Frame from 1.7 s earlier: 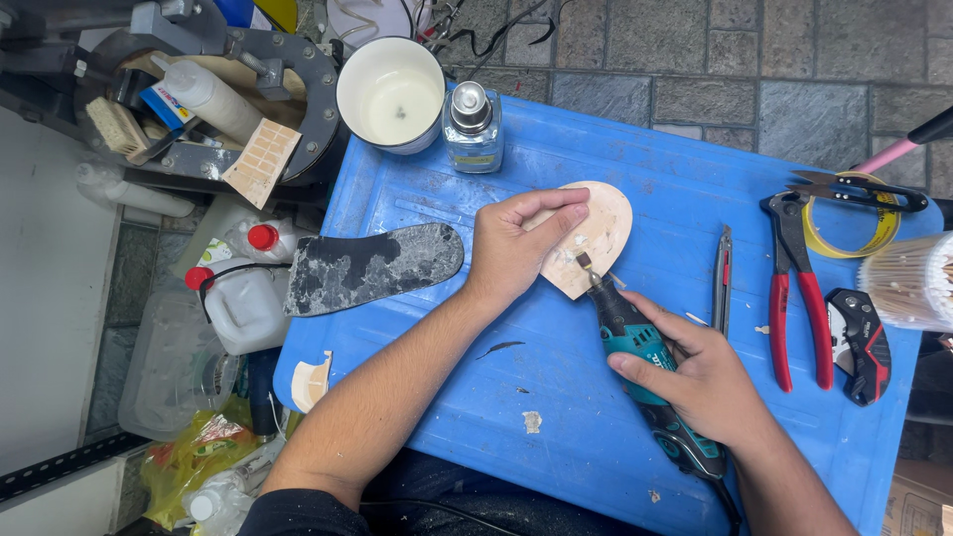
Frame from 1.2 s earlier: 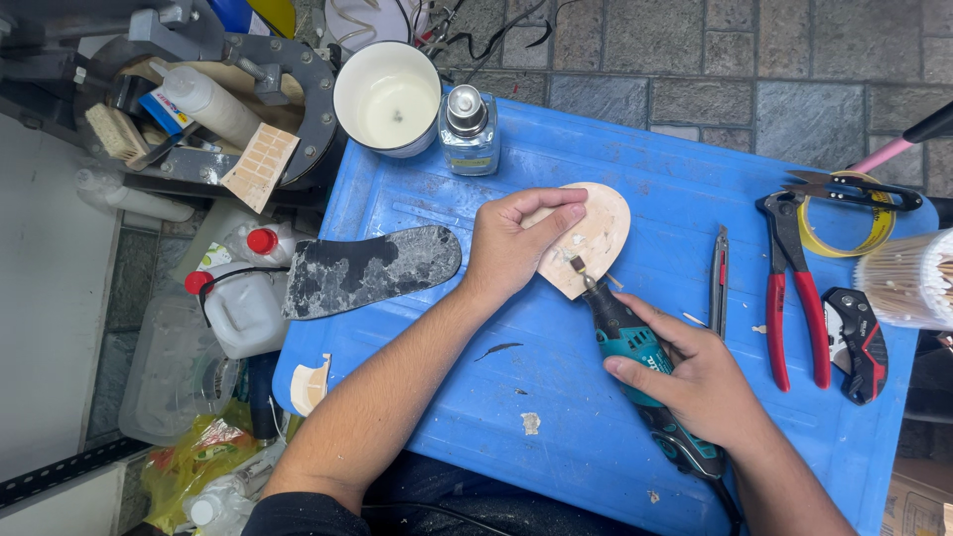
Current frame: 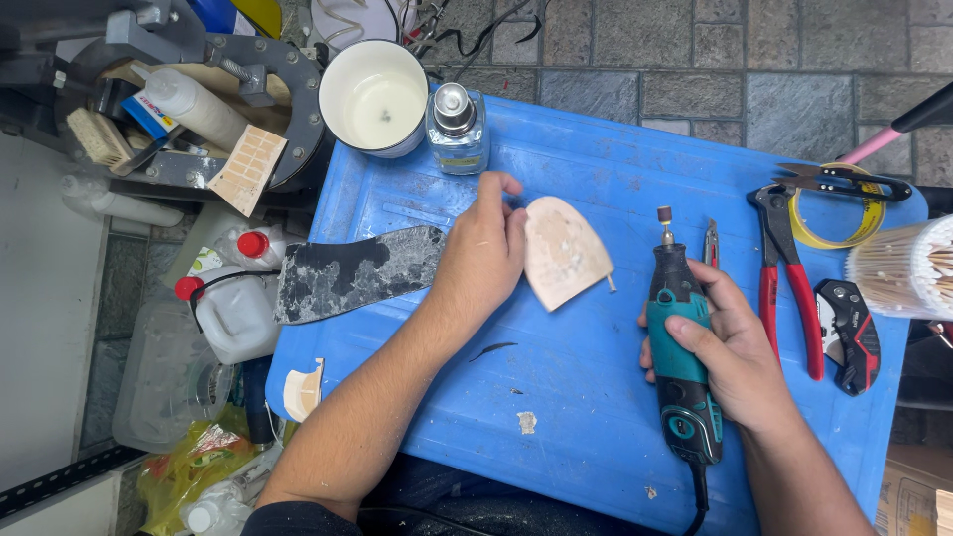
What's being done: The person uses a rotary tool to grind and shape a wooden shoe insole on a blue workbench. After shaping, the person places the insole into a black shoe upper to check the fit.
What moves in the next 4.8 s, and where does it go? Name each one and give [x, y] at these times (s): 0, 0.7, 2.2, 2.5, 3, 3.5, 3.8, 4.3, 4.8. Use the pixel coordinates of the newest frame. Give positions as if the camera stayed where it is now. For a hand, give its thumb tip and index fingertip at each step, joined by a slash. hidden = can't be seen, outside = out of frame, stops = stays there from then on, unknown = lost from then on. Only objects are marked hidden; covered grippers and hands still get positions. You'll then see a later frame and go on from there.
teal and black rotary tool: [681, 348] [662, 358] [639, 371] stops
left hand: [524, 217]/[512, 191] [551, 209]/[561, 178] [565, 220]/[567, 193] stops
right hand: [671, 320]/[673, 264] [644, 338]/[646, 278] [614, 361]/[612, 299] [619, 353]/[618, 294] [612, 361]/[609, 299] stops

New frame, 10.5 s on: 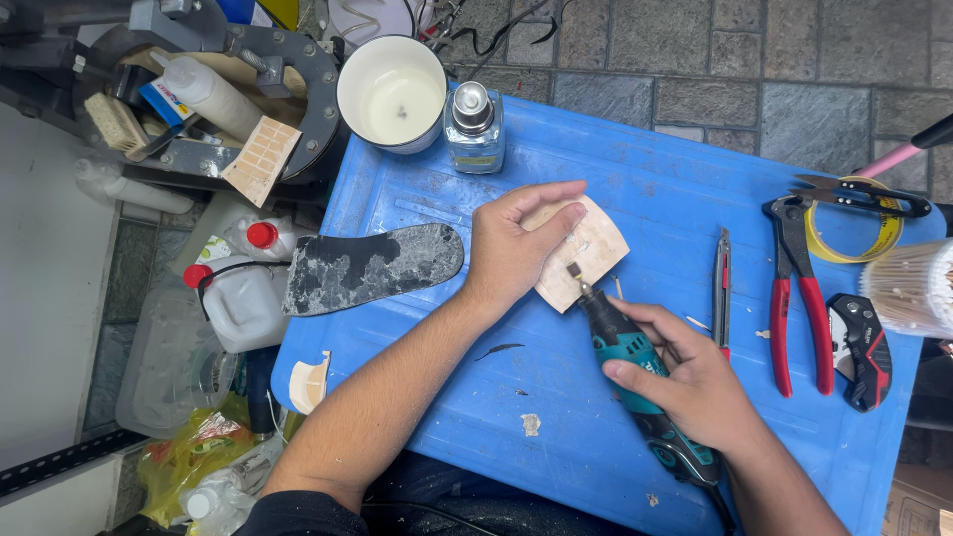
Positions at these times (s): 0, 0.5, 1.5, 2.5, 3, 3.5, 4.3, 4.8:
pale curved wooden insole piece: [576, 253] [579, 253] [575, 259] [606, 276] [621, 257] [607, 243] stops
teal and black rotary tool: [639, 378] [637, 382] [652, 369] [682, 357] [683, 349] [684, 355] [654, 373] [656, 371]
left hand: [579, 213]/[581, 186] [581, 214]/[583, 188] [582, 222]/[585, 193] [615, 280]/[611, 220] [629, 333]/[620, 190] [607, 288]/[588, 201] [611, 280]/[583, 216] [604, 276]/[582, 218]
right hand: [609, 373]/[608, 308] [605, 376]/[603, 310] [624, 358]/[626, 297] [687, 334]/[656, 283] [689, 323]/[668, 273] [678, 331]/[674, 273] [633, 352]/[628, 298] [635, 349]/[631, 295]

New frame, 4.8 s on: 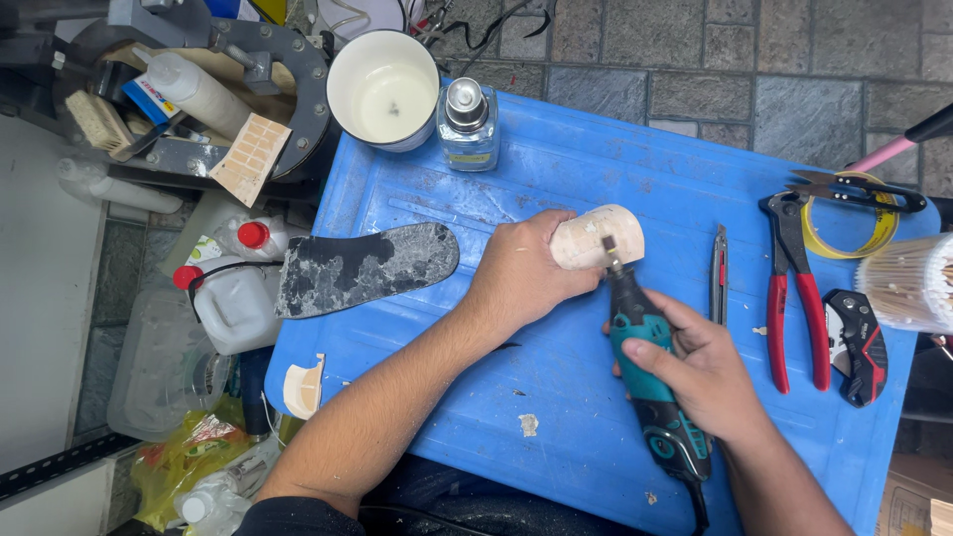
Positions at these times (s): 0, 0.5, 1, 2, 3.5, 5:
pale curved wooden insole piece: [597, 238] [593, 238] [594, 238] [589, 243] [596, 226] [585, 207]
teal and black rotary tool: [651, 369] [650, 366] [653, 365] [652, 368] [669, 361] [688, 354]
left hand: [597, 275]/[575, 217] [595, 275]/[579, 224] [595, 274]/[579, 221] [587, 279]/[579, 228] [569, 244]/[580, 193] [601, 265]/[547, 157]
right hand: [629, 348]/[625, 293] [628, 346]/[623, 295] [630, 345]/[626, 295] [625, 351]/[623, 295] [647, 342]/[643, 287] [673, 329]/[672, 277]

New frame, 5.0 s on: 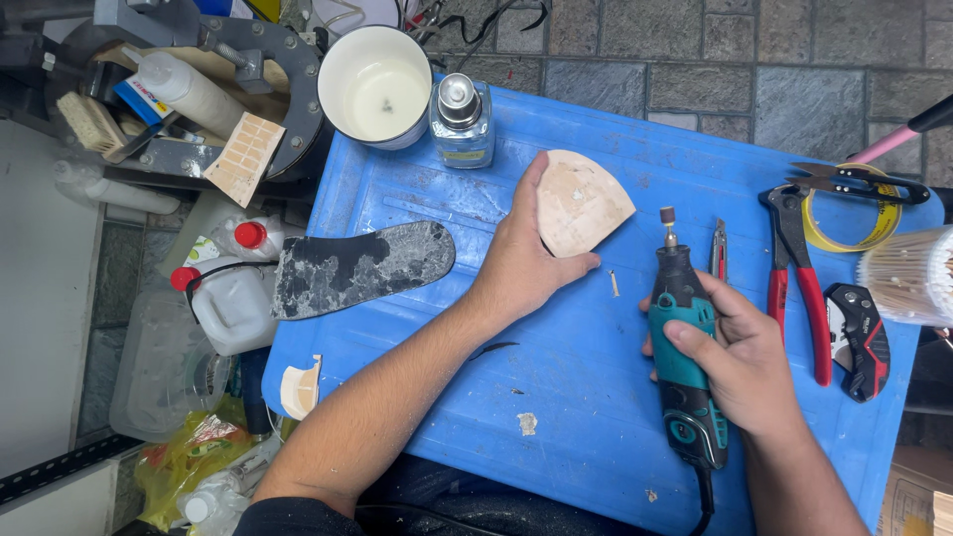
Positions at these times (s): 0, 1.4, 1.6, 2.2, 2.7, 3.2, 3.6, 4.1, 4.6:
pale curved wooden insole piece: [579, 203] [611, 233] [610, 230] stops
teal and black rotary tool: [685, 351] [659, 360] [650, 368] [649, 367] [649, 365] [647, 364] [668, 358] [640, 368] [662, 357]
left hand: [596, 261]/[540, 151] [601, 281]/[575, 222] [598, 278]/[570, 216] [595, 276]/[570, 215] [596, 275]/[574, 219] [599, 274]/[571, 209] [593, 274]/[574, 199] stops
right hand: [669, 326]/[668, 273] [635, 339]/[636, 284] [624, 351]/[620, 295] [626, 348]/[624, 293] [622, 349]/[621, 293] [620, 350]/[617, 291] [646, 335]/[647, 280] [616, 347]/[617, 292] [637, 336]/[638, 287]

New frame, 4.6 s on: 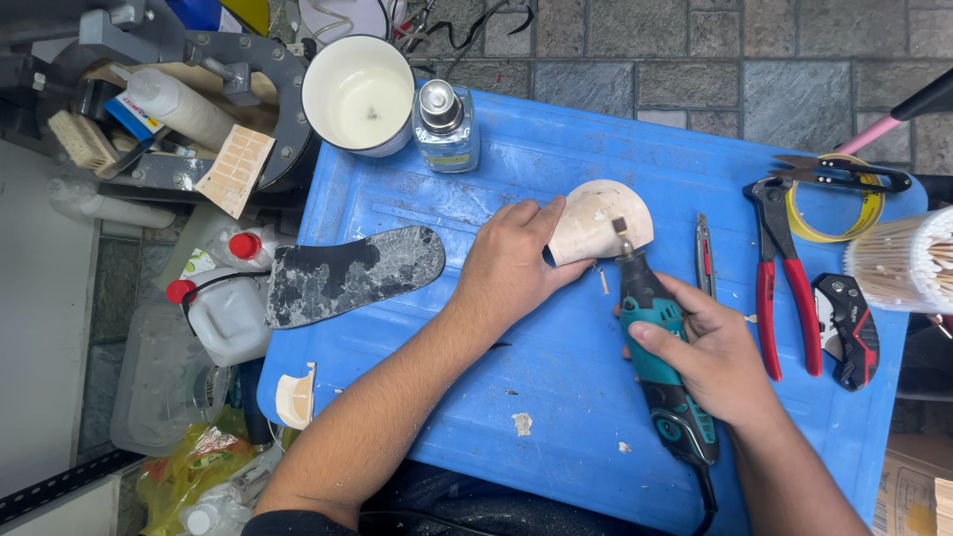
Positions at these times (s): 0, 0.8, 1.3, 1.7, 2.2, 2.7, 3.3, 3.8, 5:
teal and black rotary tool: [658, 353] [639, 363] [643, 360] [653, 351] [643, 356] [648, 353] [644, 354] [647, 353] [632, 360]
left hand: [586, 267]/[560, 199] [584, 267]/[559, 201] [580, 262]/[561, 191] [572, 261]/[559, 190] [572, 265]/[562, 193] [571, 263]/[561, 194] [567, 258]/[564, 184] stops
right hand: [633, 333]/[632, 284] [614, 345]/[610, 290] [617, 342]/[614, 287] [629, 331]/[627, 278] [620, 334]/[618, 280] [620, 334]/[617, 284] [622, 334]/[621, 282] [623, 331]/[622, 279] [607, 340]/[608, 283]

